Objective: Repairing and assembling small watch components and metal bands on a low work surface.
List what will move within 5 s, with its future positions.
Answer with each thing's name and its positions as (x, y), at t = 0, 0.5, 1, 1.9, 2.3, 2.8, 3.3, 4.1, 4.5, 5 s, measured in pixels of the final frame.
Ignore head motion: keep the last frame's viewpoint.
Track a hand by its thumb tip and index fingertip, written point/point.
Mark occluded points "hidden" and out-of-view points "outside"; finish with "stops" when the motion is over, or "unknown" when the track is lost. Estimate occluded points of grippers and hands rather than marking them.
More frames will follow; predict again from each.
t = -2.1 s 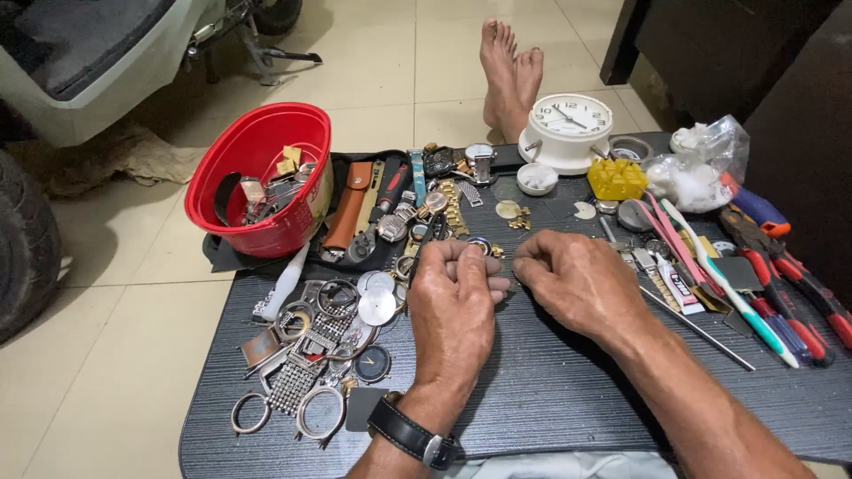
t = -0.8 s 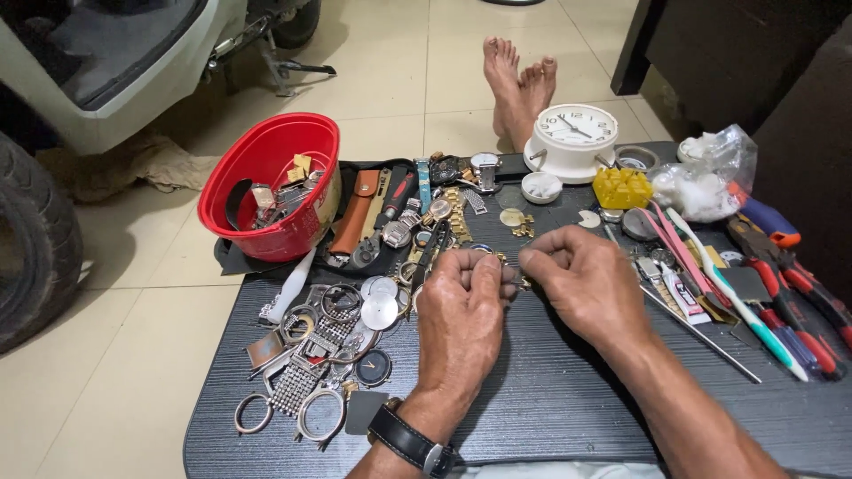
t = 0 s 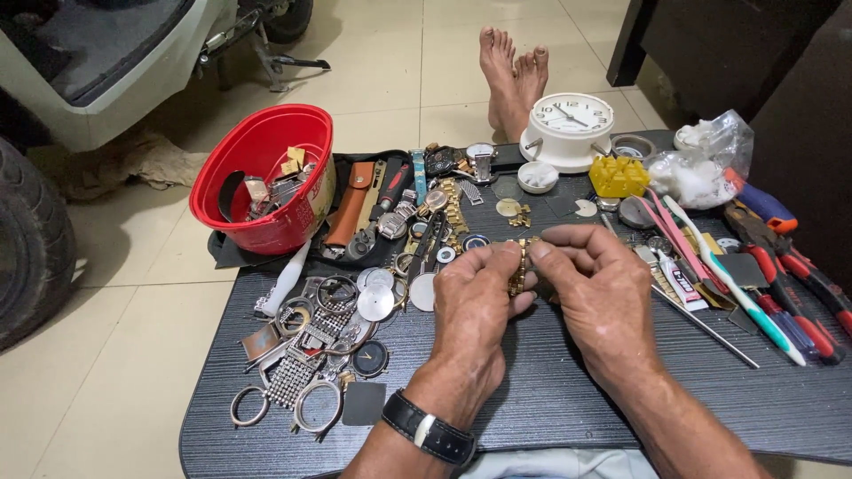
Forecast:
gold metal watch band: (519, 270) (502, 274) (510, 291) (517, 288) (514, 290) (514, 288) (515, 287) (506, 279) stops
left hand: (514, 249)/(522, 251) (495, 251)/(503, 252) (493, 255)/(501, 259) (499, 261)/(509, 266) (495, 258)/(504, 262) (493, 259)/(504, 260) (497, 258)/(508, 263) stops
right hand: (535, 248)/(546, 236) (563, 250)/(572, 239) (581, 254)/(584, 242) (538, 269)/(549, 252) (544, 273)/(519, 222) (524, 269)/(518, 217) (547, 257)/(551, 226) (532, 263)/(545, 236) (527, 265)/(544, 236) (534, 275)/(524, 254)

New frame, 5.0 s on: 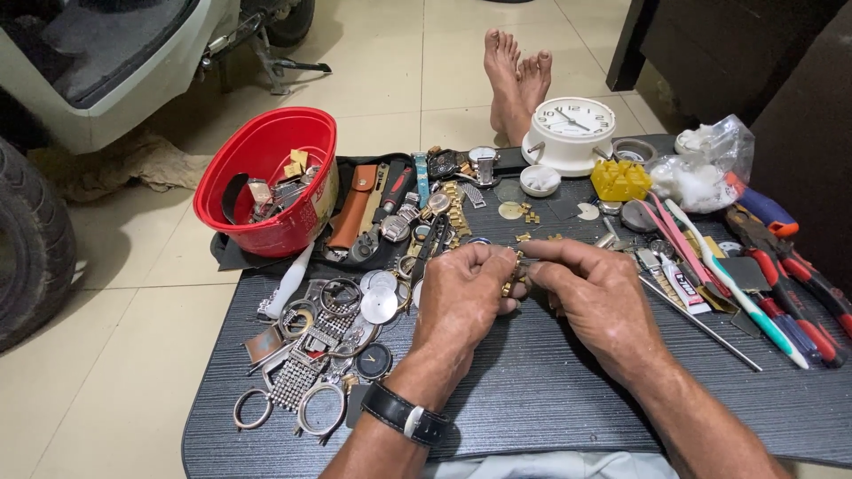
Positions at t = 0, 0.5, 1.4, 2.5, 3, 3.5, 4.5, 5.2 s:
right hand: (535, 274)/(524, 254) (534, 276)/(518, 253) (530, 269)/(537, 244) (536, 256)/(547, 245) (535, 257)/(546, 247) (530, 260)/(539, 244) (526, 269)/(524, 252) (539, 279)/(567, 243)

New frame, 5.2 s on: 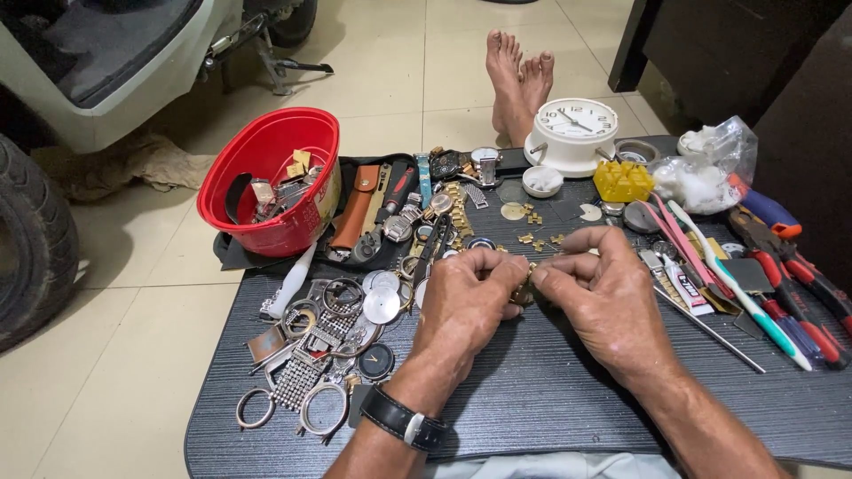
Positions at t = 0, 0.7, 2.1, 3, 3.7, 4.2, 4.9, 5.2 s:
small metal-handled hammer: (683, 311) (683, 311) (637, 284) (617, 249) (561, 284) stops
left hand: (520, 267)/(522, 269) (516, 268)/(526, 269) (523, 304)/(523, 298) stops
right hand: (542, 280)/(570, 244) (543, 270)/(545, 254) (617, 274)/(629, 278) (626, 262)/(638, 265) (575, 303)/(572, 293) (574, 304)/(571, 298) (580, 298)/(576, 290) (578, 299)/(574, 290)

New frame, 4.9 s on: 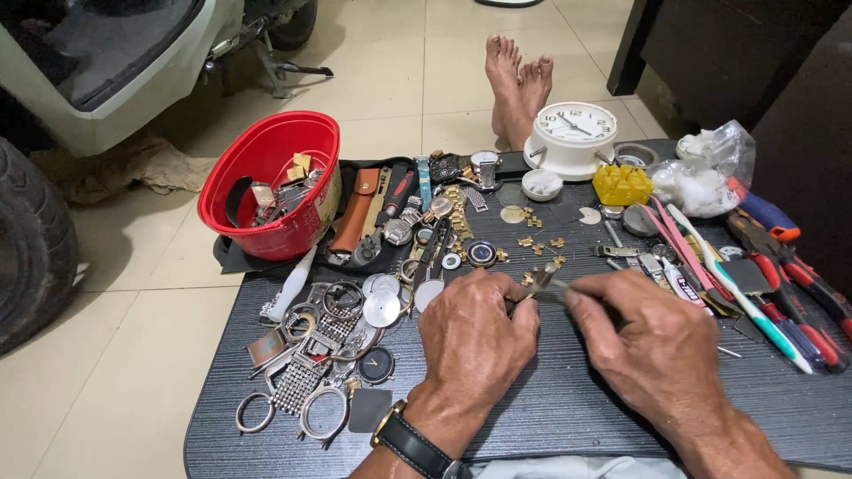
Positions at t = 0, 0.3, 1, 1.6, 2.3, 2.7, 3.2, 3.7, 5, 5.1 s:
gold metal watch band: (523, 299) (523, 299) (517, 279) (512, 283) (537, 317) stops
small metal-handled hammer: (559, 283) (559, 283) (597, 279) (723, 354) (699, 338) stops
round watch case with dark blue bezel: (481, 253) (481, 253) (481, 253) (481, 253) (481, 253) (488, 254) (493, 217) stops
left hand: (524, 306)/(518, 301) (522, 306)/(519, 302) (522, 285)/(523, 281) (521, 291)/(512, 243) (483, 264)/(483, 238) (494, 265)/(471, 259) (489, 217)/(468, 204) (490, 278)/(460, 252) (523, 283)/(513, 277) (520, 280)/(516, 278)
right hand: (579, 301)/(575, 293) (577, 302)/(573, 293) (616, 297)/(614, 288) (585, 288)/(584, 275) (568, 312)/(562, 287) (564, 305)/(563, 288) (565, 302)/(558, 285) (567, 301)/(560, 287) (559, 287)/(545, 277) (555, 292)/(543, 279)

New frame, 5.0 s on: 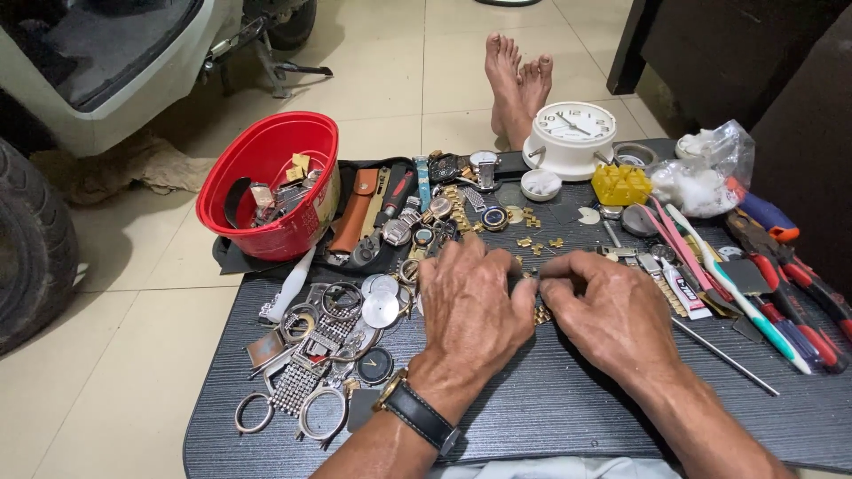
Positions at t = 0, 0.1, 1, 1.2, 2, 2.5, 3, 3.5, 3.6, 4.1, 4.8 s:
left hand: (523, 283)/(514, 276) (521, 280)/(516, 278) (519, 266)/(529, 260) (517, 263)/(520, 244) (514, 264)/(513, 260) (497, 242)/(507, 230) (503, 256)/(511, 240) (501, 255)/(507, 240) (501, 254)/(507, 239) (503, 256)/(511, 241) (508, 259)/(512, 246)
right hand: (559, 287)/(545, 277) (556, 291)/(544, 279) (556, 278)/(547, 272) (557, 282)/(548, 275) (559, 284)/(553, 276) (563, 256)/(559, 250) (568, 236)/(563, 235) (548, 250)/(550, 246) (550, 250)/(553, 242) (557, 245)/(552, 232) (553, 249)/(548, 225)

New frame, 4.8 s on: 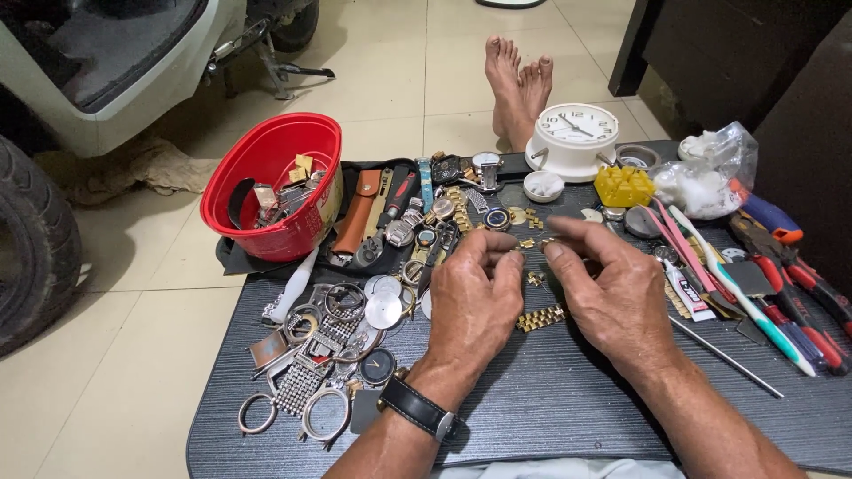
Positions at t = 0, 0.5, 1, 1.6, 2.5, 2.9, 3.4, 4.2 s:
gold band link piece: (527, 243) (530, 245) (531, 245) (528, 246) (523, 259) (522, 261) (522, 259) (527, 255)
left hand: (510, 258)/(514, 245) (519, 259)/(514, 232) (523, 259)/(525, 239) (522, 261)/(525, 239) (504, 268)/(501, 233) (498, 264)/(505, 235) (498, 260)/(503, 231) (516, 261)/(506, 224)
right hand: (554, 248)/(550, 224) (543, 250)/(542, 237) (535, 252)/(537, 241) (543, 254)/(536, 255) (536, 277)/(525, 251) (530, 274)/(526, 248) (532, 273)/(526, 250) (544, 267)/(532, 249)

